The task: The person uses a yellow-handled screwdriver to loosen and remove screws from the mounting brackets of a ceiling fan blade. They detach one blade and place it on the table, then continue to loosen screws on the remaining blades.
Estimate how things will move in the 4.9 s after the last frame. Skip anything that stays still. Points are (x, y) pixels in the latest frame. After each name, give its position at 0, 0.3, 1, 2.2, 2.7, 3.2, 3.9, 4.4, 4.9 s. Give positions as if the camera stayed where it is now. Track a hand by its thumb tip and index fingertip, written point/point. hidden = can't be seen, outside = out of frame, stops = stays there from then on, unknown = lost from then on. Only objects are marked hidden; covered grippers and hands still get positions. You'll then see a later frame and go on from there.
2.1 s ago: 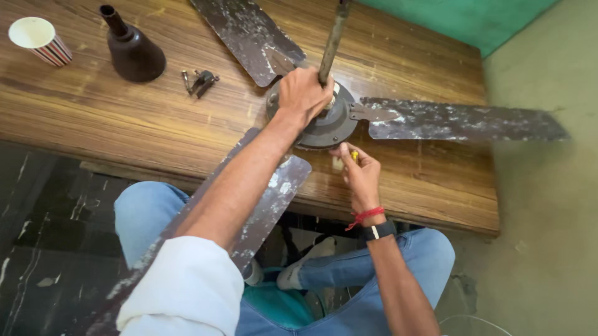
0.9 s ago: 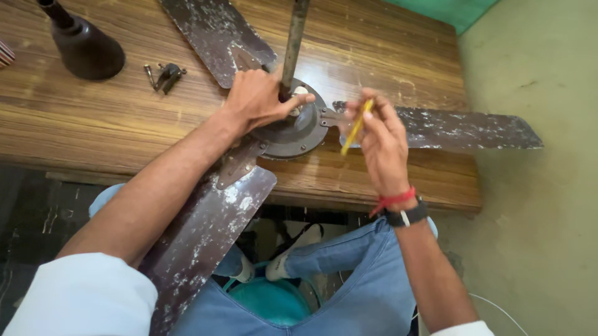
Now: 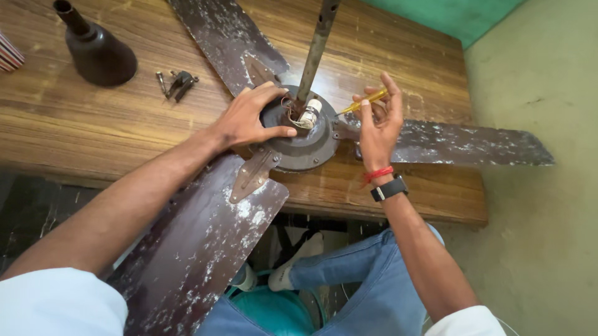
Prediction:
yellow-handled screwdriver: (362, 103) (360, 100) (366, 107) (357, 121) (353, 119) (346, 121) stops
left hand: (291, 138)/(282, 94) (277, 122)/(267, 92) (252, 158)/(249, 171) (234, 143)/(252, 172) (239, 156)/(252, 172) (241, 181)/(251, 174) stops
right hand: (365, 103)/(385, 74) (361, 98)/(382, 71) (368, 106)/(392, 83) (355, 123)/(371, 102) (351, 121)/(363, 97) (347, 120)/(354, 103) (346, 122)/(347, 106) (341, 120)/(347, 104) (347, 121)/(356, 104)

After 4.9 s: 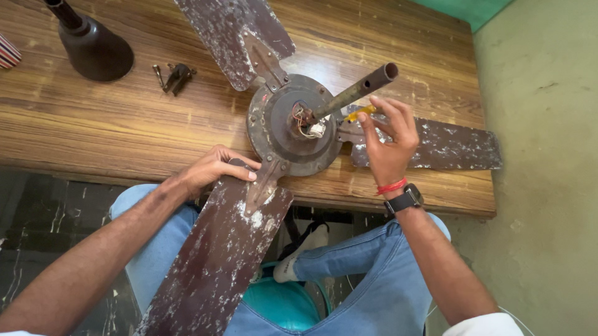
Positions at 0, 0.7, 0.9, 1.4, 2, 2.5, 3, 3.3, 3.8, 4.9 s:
brown three-blade ceiling fan: (295, 124) (294, 125) (295, 124) (294, 124) (294, 122) (293, 121) (304, 126) (312, 125) (317, 132) (303, 126)
yellow-handled screwdriver: (357, 115) (357, 115) (358, 114) (356, 112) (357, 111) (356, 110) (374, 106) (372, 110) (370, 116) (365, 116)
left hand: (250, 177)/(259, 168) (249, 177)/(259, 169) (249, 177)/(258, 168) (249, 177)/(259, 167) (251, 178)/(259, 167) (250, 157)/(242, 157) (409, 64)/(372, 26) (415, 26)/(379, 82) (396, 5)/(369, 37) (390, 9)/(368, 41)
right hand: (361, 115)/(372, 97) (366, 112)/(375, 101) (370, 112)/(376, 98) (370, 110)/(378, 100) (370, 107)/(374, 96) (370, 107)/(376, 97) (375, 110)/(383, 103) (379, 109)/(388, 102) (378, 105)/(387, 100) (378, 110)/(383, 102)

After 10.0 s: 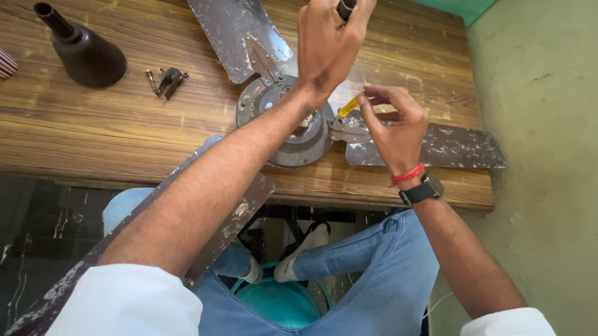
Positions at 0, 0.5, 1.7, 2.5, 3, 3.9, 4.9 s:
left hand: outside/(350, 29) outside/(351, 27) outside/(345, 37) stops

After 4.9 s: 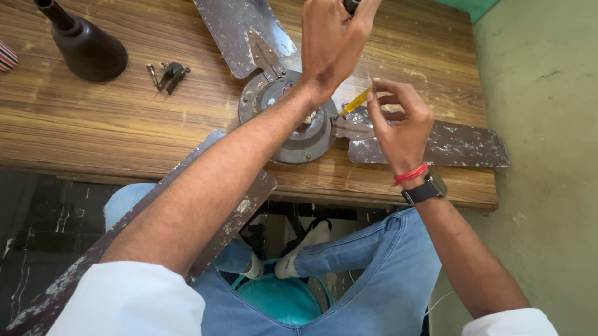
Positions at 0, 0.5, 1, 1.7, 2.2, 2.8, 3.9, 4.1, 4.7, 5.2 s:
brown three-blade ceiling fan: (288, 116) (289, 116) (288, 116) (288, 117) (291, 116) (306, 112) (321, 101) (307, 106) (306, 111) (304, 115)
yellow-handled screwdriver: (355, 103) (355, 103) (355, 104) (354, 102) (357, 103) (363, 102) (366, 102) (365, 100) (376, 101) (381, 104)
left hand: outside/(352, 35) outside/(351, 35) outside/(350, 34) outside/(352, 33) outside/(355, 28) outside/(358, 35) (378, 21)/(349, 53) (351, 58)/(328, 79) (340, 84)/(334, 85) (330, 76)/(324, 82)
right hand: (371, 95)/(375, 82) (370, 94)/(373, 85) (370, 93)/(373, 85) (371, 94)/(374, 83) (370, 96)/(374, 85) (373, 95)/(376, 83) (374, 98)/(382, 87) (372, 98)/(382, 87) (377, 97)/(393, 85) (384, 101)/(399, 93)

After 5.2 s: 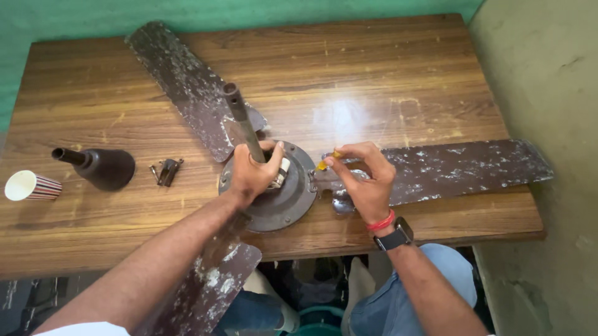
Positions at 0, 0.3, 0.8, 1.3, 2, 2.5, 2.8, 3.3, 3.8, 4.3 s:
left hand: (282, 144)/(282, 149) (286, 147)/(285, 154) (294, 152)/(285, 162) stops
right hand: (330, 159)/(339, 150) (325, 159)/(331, 148) (321, 159)/(328, 149) (322, 161)/(325, 146) (322, 162)/(327, 149) stops

